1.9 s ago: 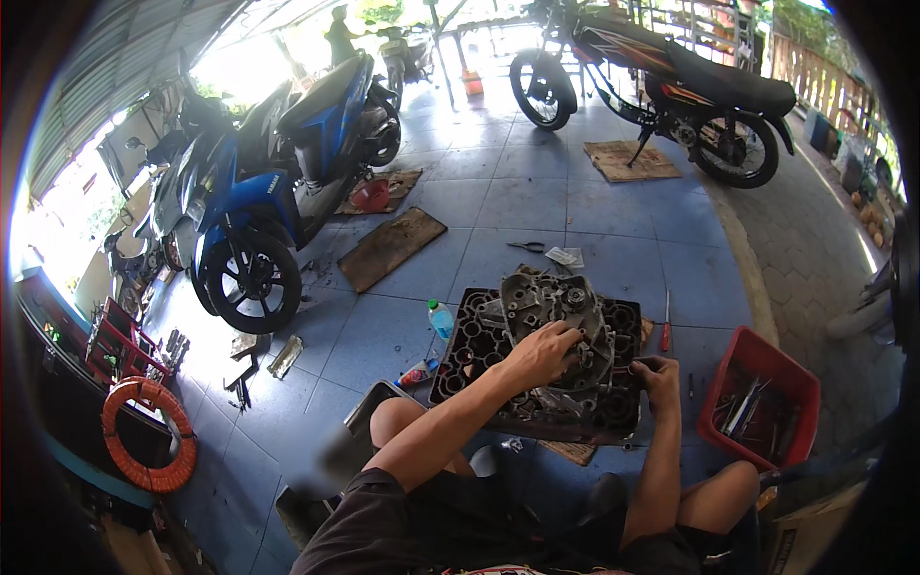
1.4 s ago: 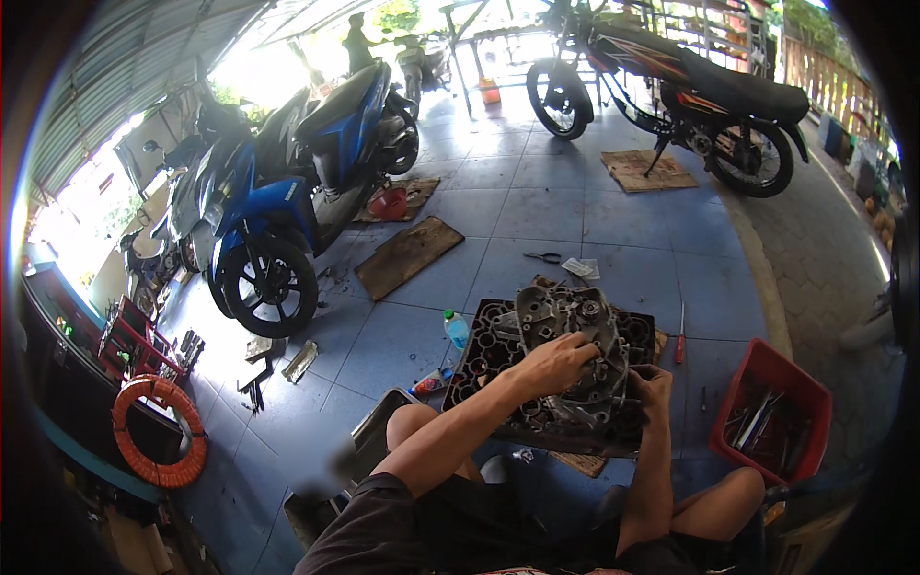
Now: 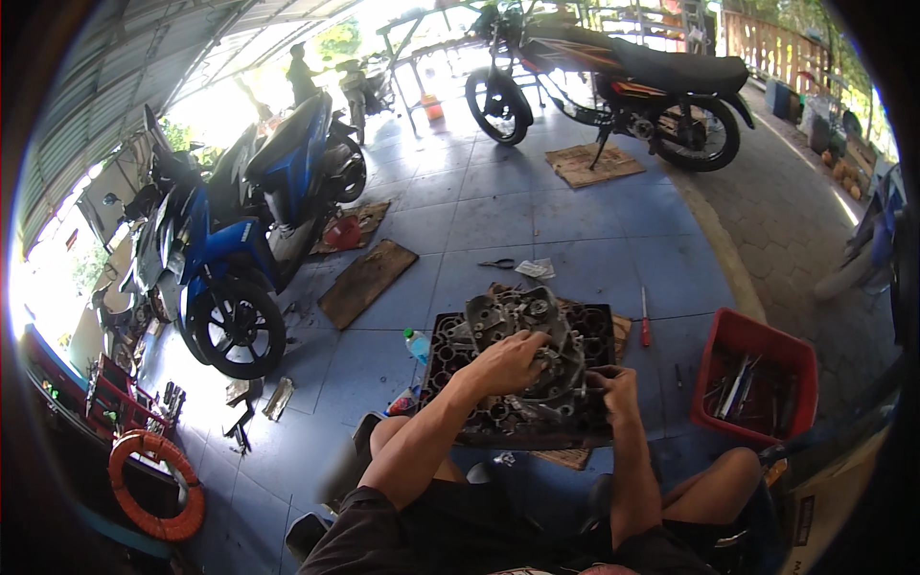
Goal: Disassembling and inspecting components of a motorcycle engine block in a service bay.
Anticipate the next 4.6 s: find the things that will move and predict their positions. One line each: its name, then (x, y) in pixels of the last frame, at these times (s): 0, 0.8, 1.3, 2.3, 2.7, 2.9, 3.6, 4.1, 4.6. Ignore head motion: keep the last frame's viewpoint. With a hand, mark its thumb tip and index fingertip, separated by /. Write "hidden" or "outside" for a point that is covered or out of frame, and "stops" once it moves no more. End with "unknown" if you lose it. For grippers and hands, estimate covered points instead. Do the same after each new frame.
dark steel deep socket: hidden hidden hidden (605, 463) (545, 328) (554, 330) (574, 348) (566, 347) (562, 333)
flat dark metal bar: hidden hidden (652, 458) (679, 432) (700, 369) (674, 351) (532, 336) (507, 316) (516, 265)
left hand: (544, 360)/(540, 339) (553, 361)/(564, 340) (561, 359)/(560, 340) (593, 472)/(603, 452) (566, 339)/(558, 331) (574, 340)/(562, 327) (581, 346)/(570, 329) (579, 345)/(567, 331) (573, 345)/(560, 335)
right hand: (588, 370)/(588, 372) (603, 357)/(598, 359) (662, 401)/(666, 401) (696, 416)/(683, 422) (719, 356)/(704, 355) (684, 340)/(681, 318) (562, 332)/(554, 300) (551, 323)/(543, 288) (578, 238)/(571, 203)

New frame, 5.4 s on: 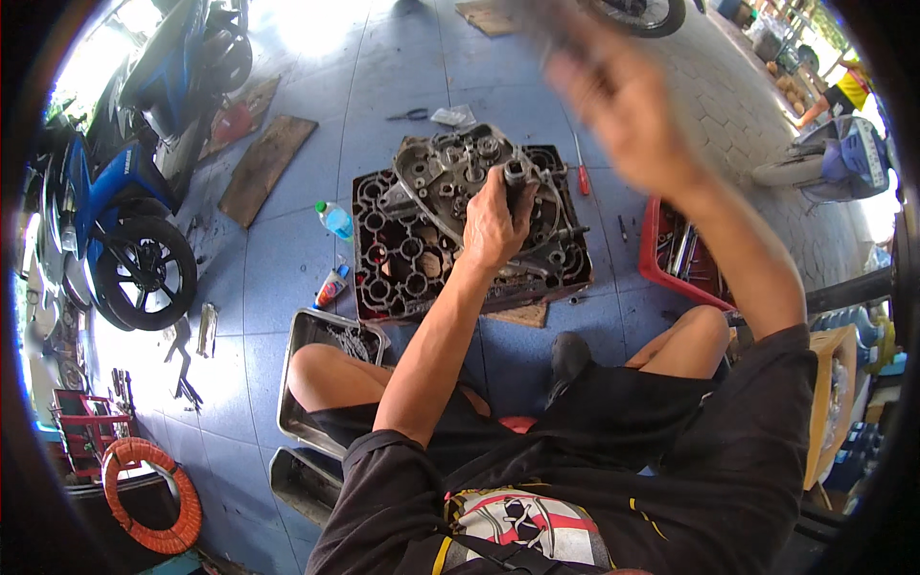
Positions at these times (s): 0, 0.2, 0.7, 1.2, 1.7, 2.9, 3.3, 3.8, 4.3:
grey metal engine crankcase: (471, 191) (471, 191) (471, 191) (471, 191) (508, 204) (493, 200) (501, 176) (493, 222) (468, 237)
dark steel deep socket: (515, 175) (517, 176) (449, 195) hidden hidden hidden hidden (509, 381) (509, 381)
flat dark metal bar: (543, 24) (627, 24) (668, 199) (610, 300) hidden hidden hidden (614, 318) (614, 318)
left hand: (530, 185)/(514, 180) (526, 188)/(508, 180) (485, 198)/(484, 188) (512, 395)/(509, 388) (483, 131)/(464, 143) (463, 101)/(470, 118) (404, 109)/(406, 137) (384, 195)/(383, 227) (369, 219)/(370, 246)
right hand: (554, 82)/(542, 44) (587, 77)/(586, 22) (648, 204)/(681, 188) (604, 305)/(613, 304) (560, 211)/(554, 216) (566, 210)/(566, 197) (584, 182)/(603, 164) (554, 270)/(573, 247) (503, 321)/(515, 303)

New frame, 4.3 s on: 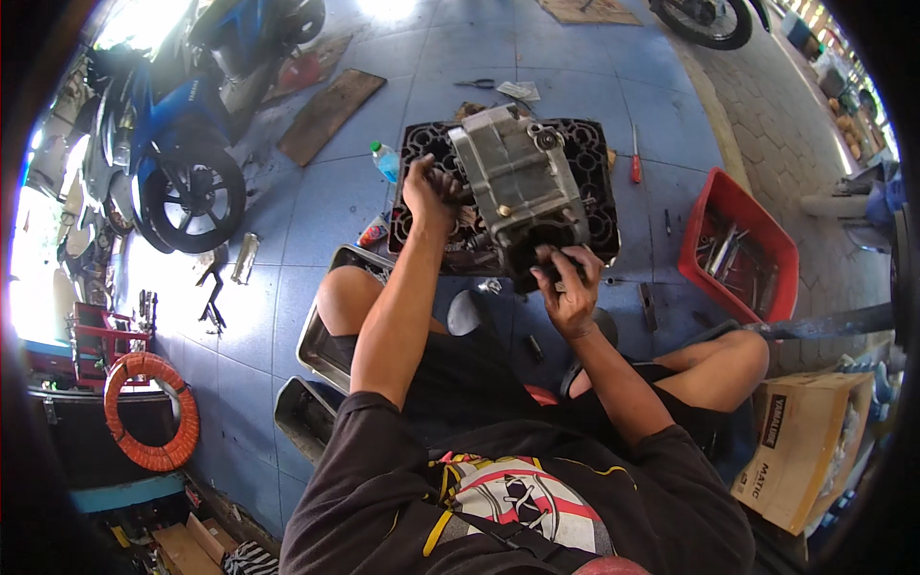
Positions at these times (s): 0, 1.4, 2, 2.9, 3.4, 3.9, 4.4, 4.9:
left hand: (427, 157)/(424, 181) (482, 224)/(485, 255) (481, 236)/(489, 251) (478, 228)/(475, 245) (483, 240)/(480, 241) (481, 226)/(480, 249) (486, 240)/(485, 238) (481, 221)/(481, 258)

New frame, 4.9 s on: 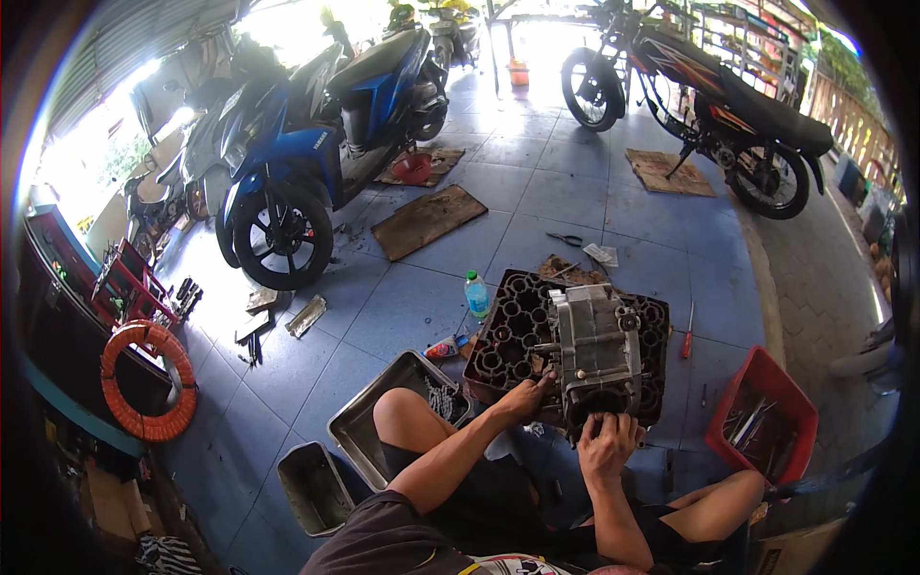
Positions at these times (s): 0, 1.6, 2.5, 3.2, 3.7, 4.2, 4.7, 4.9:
left hand: (550, 373)/(540, 404) (548, 388)/(544, 401) (541, 383)/(535, 410) (547, 398)/(546, 392) (573, 431)/(554, 377) (573, 427)/(558, 373) (571, 417)/(560, 365) (571, 414)/(560, 361)

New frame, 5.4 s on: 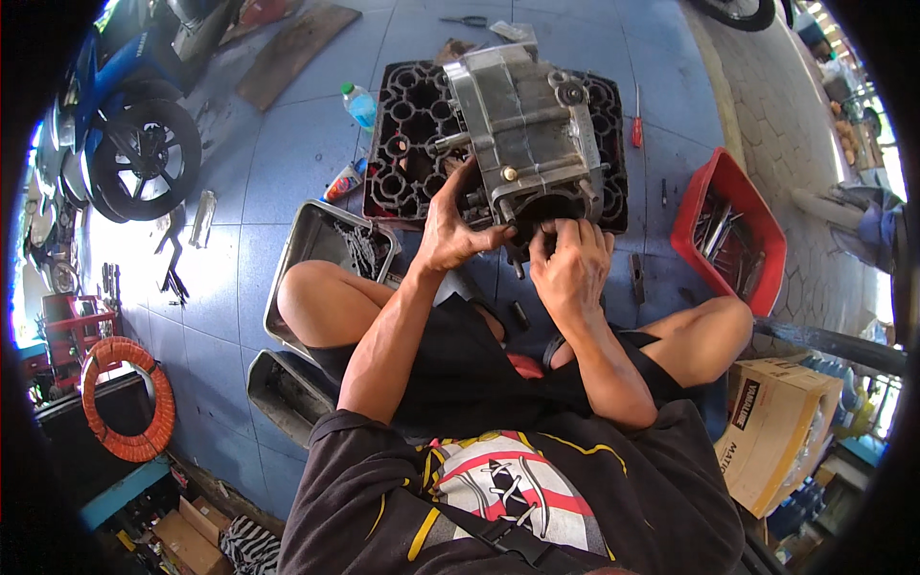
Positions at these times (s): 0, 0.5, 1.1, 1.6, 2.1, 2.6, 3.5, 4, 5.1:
grey metal engine crankcase: (525, 139) (522, 136) (525, 132) (522, 137) (526, 138) (522, 136) (515, 165) (512, 167) (518, 173)
right hand: (540, 226)/(552, 229) (542, 231)/(553, 231) (545, 235)/(557, 236) (543, 230)/(555, 233) (545, 255)/(557, 258) (529, 230)/(543, 235) (592, 162)/(579, 150) (586, 158)/(578, 152) (594, 152)/(579, 154)

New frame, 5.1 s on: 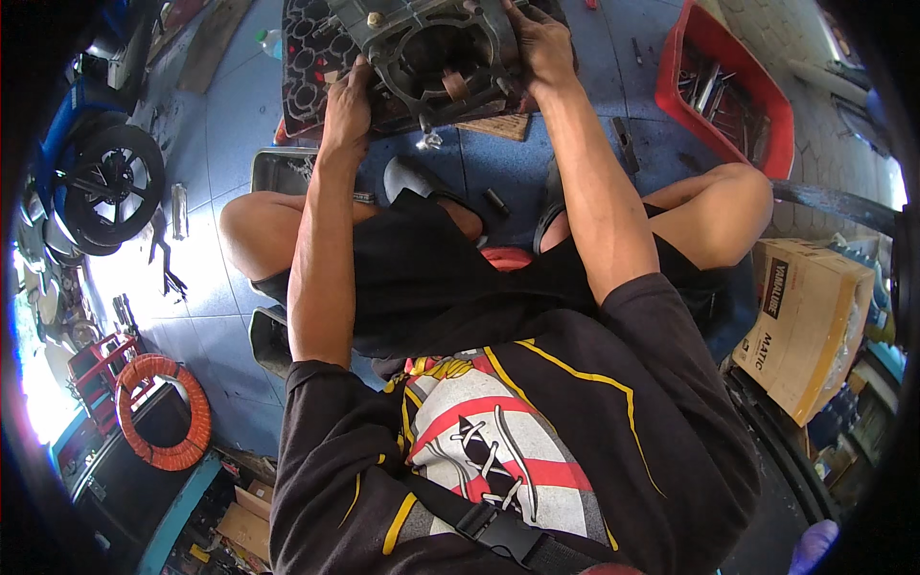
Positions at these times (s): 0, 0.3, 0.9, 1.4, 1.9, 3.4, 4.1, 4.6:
left hand: (360, 59)/(390, 62) (357, 60)/(385, 68) (362, 60)/(383, 69) (359, 57)/(384, 65) (393, 94)/(373, 91) (468, 102)/(454, 66) (352, 82)/(342, 77) (358, 68)/(370, 63)

